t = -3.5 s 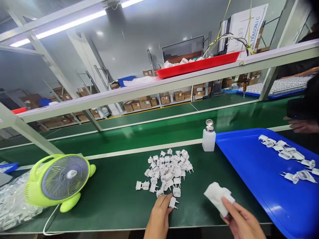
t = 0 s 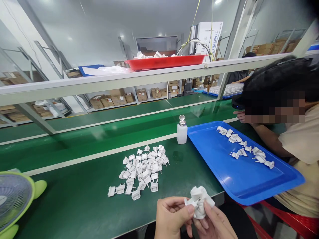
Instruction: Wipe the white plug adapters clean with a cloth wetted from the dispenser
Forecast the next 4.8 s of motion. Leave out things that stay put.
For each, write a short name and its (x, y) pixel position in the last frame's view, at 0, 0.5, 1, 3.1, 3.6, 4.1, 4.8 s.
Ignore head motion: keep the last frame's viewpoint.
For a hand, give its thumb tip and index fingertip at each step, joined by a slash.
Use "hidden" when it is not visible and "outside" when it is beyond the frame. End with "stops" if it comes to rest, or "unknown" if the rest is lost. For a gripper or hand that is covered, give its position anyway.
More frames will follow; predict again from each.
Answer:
white cleaning cloth: hidden (196, 198) (205, 196) (203, 192) (199, 190) (197, 188) (174, 186)
white plug adapter: (191, 205) (193, 208) (189, 201) (197, 196) (226, 166) stops
white plug adapter: (154, 187) (154, 187) (154, 187) (154, 187) (154, 187) (156, 189) (170, 190)
left hand: (196, 205)/(195, 206) (189, 198)/(194, 213) (182, 193)/(189, 203) (195, 201)/(201, 190) (221, 183)/(218, 158) (155, 190)/(157, 188) (170, 195)/(177, 187)

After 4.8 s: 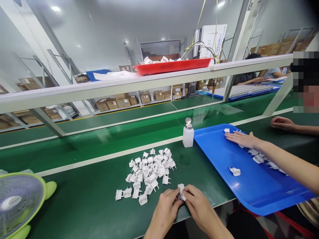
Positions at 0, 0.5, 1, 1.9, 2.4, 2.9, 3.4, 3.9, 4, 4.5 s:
white cleaning cloth: (182, 191) (191, 191) (194, 193) (201, 198) (207, 188) (272, 196) (224, 191) (193, 188) stops
white plug adapter: (178, 195) (185, 196) (188, 196) (190, 200) (193, 200) (229, 173) (228, 160) stops
white plug adapter: (165, 179) (165, 179) (165, 179) (165, 179) (165, 179) (165, 179) (166, 180) (179, 185) (185, 187) (191, 193)
left hand: (179, 200)/(186, 192) (189, 203)/(184, 190) (201, 201)/(190, 194) (203, 205)/(192, 197) (193, 197)/(194, 202) (238, 184)/(228, 169) (165, 189)/(167, 177) (177, 189)/(176, 180) (181, 191)/(184, 183) (184, 198)/(193, 188)
right hand: (185, 197)/(179, 201) (195, 192)/(187, 198) unknown

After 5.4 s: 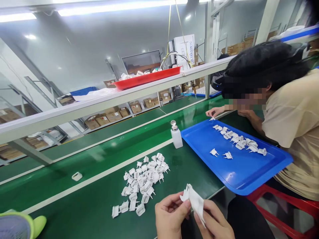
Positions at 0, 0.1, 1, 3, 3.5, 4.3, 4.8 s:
white cleaning cloth: (190, 198) (191, 200) (203, 195) (196, 221) (192, 200) (196, 205) (205, 190)
white plug adapter: (185, 196) (185, 202) (188, 202) (181, 195) (185, 196) (190, 207) (191, 205)
left hand: (191, 199)/(185, 195) (190, 202)/(188, 201) (188, 203)/(189, 203) (183, 199)/(181, 190) (186, 199)/(188, 195) (188, 207)/(193, 215) (186, 203)/(192, 209)

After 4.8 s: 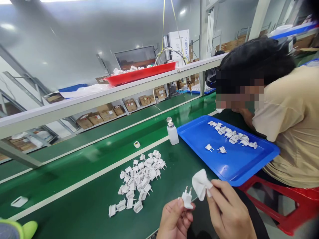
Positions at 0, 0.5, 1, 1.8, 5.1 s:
white cleaning cloth: (201, 184) (200, 207) (193, 202) (202, 194) (190, 134)
white plug adapter: (187, 199) (189, 198) (184, 198) (181, 195) hidden
left hand: (183, 198)/(188, 203) (195, 207)/(186, 193) (190, 206)/(189, 192) (183, 203)/(184, 190) (177, 129)/(174, 123)
right hand: (212, 193)/(203, 186) (203, 212)/(195, 219) (205, 206)/(191, 203) (208, 200)/(198, 202) (190, 127)/(189, 128)

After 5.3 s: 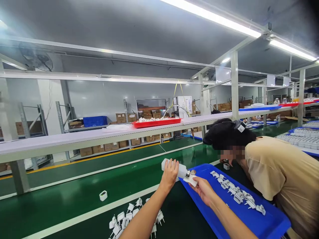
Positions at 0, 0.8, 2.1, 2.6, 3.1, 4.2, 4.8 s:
white cleaning cloth: (190, 179) (189, 179) hidden hidden outside outside outside
white dispenser bottle with metal cap: (176, 169) (174, 169) (177, 179) stops
white plug adapter: hidden hidden (152, 223) (170, 235) (186, 231) outside outside
left hand: (180, 171)/(180, 163) (178, 172)/(178, 164) (152, 228)/(154, 218) outside/(175, 229) (188, 238)/(183, 224) outside outside

